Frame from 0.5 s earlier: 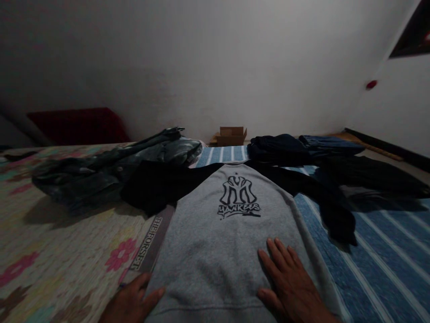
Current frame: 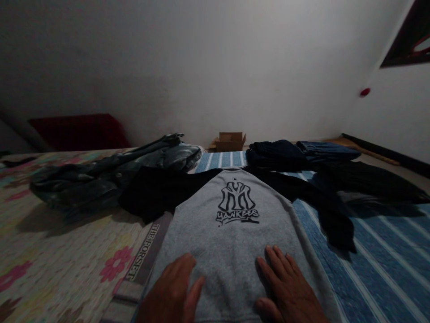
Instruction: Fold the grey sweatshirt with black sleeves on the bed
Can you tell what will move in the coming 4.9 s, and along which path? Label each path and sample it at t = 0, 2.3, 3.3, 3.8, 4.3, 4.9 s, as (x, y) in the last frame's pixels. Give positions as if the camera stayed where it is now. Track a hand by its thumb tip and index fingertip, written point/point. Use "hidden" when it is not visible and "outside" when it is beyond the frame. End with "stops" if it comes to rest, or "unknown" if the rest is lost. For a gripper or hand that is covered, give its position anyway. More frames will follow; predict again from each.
grey sweatshirt with black sleeves: (235, 233) (235, 233) (235, 221) (234, 222) (235, 225) (235, 232)
left hand: (195, 282)/(194, 266) (291, 276)/(292, 251) (301, 279)/(299, 251) (299, 272)/(303, 257) (300, 278)/(303, 263) (297, 291)/(290, 249)
right hand: (260, 299)/(256, 262) (313, 251)/(310, 245) (301, 249)/(302, 258) (303, 249)/(305, 260) (304, 249)/(309, 261) unknown

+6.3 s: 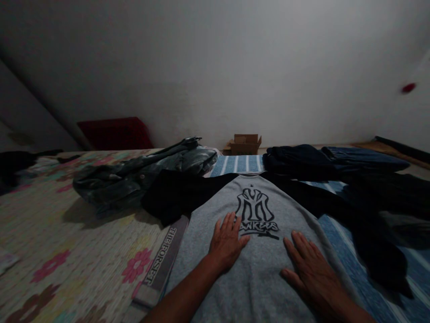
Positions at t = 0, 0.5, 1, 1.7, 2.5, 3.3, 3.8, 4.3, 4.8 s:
grey sweatshirt with black sleeves: (254, 240) (254, 240) (254, 240) (254, 240) (252, 251) stops
left hand: (248, 238)/(241, 221) (232, 249)/(229, 230) (227, 254)/(223, 229) (200, 247)/(197, 230) (191, 254)/(192, 248) (191, 256)/(192, 248) (189, 255)/(188, 247) (183, 243)/(184, 237) (184, 257)/(185, 254)
right hand: (282, 272)/(284, 243) (252, 267)/(253, 237) (240, 287)/(239, 247) (224, 307)/(223, 260) (249, 266)/(237, 250) (257, 263)/(250, 247) (257, 262)/(251, 246) (256, 262)/(251, 246) (253, 268)/(251, 245)

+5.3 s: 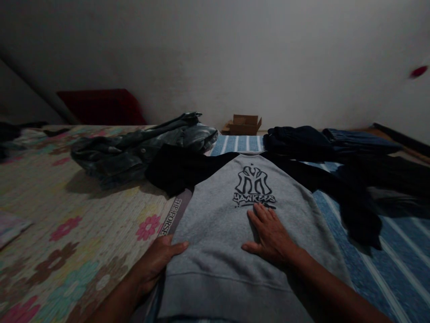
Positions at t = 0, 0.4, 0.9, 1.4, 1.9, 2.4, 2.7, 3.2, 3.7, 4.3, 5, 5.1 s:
grey sweatshirt with black sleeves: (252, 217) (252, 216) (252, 218) (252, 216) (250, 215) (251, 216) (253, 219) (251, 220) (251, 219) (249, 213) (249, 208) (249, 208)
left hand: (193, 242)/(193, 240) (189, 256)/(195, 249) (179, 253)/(172, 262) (230, 219)/(225, 203) unknown
right hand: (243, 248)/(248, 213) (231, 269)/(233, 230) (235, 264)/(234, 229) (237, 262)/(237, 228) (316, 213)/(320, 214) (315, 218)/(321, 230) (315, 220)/(319, 231) (316, 218)/(317, 228) (320, 220)/(321, 230) (228, 207)/(237, 194) (219, 214)/(227, 194) (216, 212)/(224, 193)

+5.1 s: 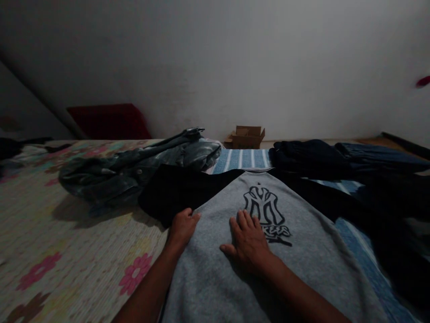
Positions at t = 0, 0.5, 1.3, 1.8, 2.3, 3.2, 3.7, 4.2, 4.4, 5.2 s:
grey sweatshirt with black sleeves: (262, 242) (260, 240) (259, 234) (261, 229) (260, 221) (260, 221) (260, 221) (260, 221) (260, 221) (259, 214)
left hand: (199, 214)/(193, 221) (199, 209)/(192, 218) (197, 212)/(193, 215) (209, 211)/(208, 208) (232, 213)/(232, 203) (248, 193)/(245, 185) (253, 188)/(248, 179) (252, 187)/(247, 179) (252, 186)/(247, 179) (284, 182)/(284, 178)
right hand: (223, 248)/(232, 220) (208, 259)/(216, 226) (227, 219)/(234, 201) (225, 222)/(228, 204) (236, 216)/(234, 206) unknown

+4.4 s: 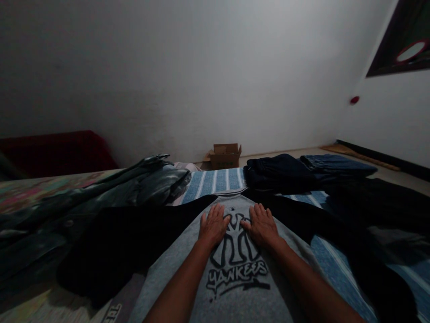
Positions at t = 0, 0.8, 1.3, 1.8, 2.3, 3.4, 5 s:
grey sweatshirt with black sleeves: (235, 264) (235, 254) (237, 254) (236, 256) (236, 260) (240, 274) (224, 261)
left hand: (228, 217)/(223, 207) (261, 206)/(261, 201) (255, 205)/(257, 204) (261, 205)/(262, 200) (266, 206)/(265, 200) (269, 204)/(266, 201) (258, 186)/(254, 193)

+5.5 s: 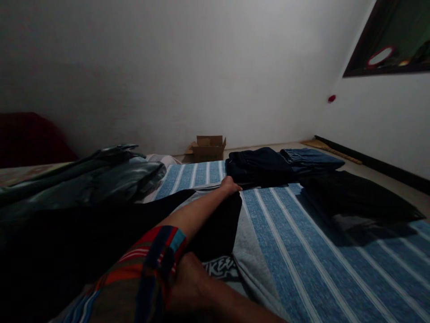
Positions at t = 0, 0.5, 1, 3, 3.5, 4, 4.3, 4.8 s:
grey sweatshirt with black sleeves: (202, 251) (202, 255) (201, 256) (203, 269) (194, 278) (194, 277) (194, 274) (196, 267)
left hand: (244, 191)/(239, 186) (235, 183)/(231, 181) (233, 190)/(231, 185) (232, 187)/(228, 185) (221, 199)/(218, 202) (209, 217)/(205, 218) (207, 218)/(202, 218) (198, 217)/(195, 215)
right hand: (142, 311)/(135, 294) outside/(158, 317) (191, 308)/(187, 301) unknown

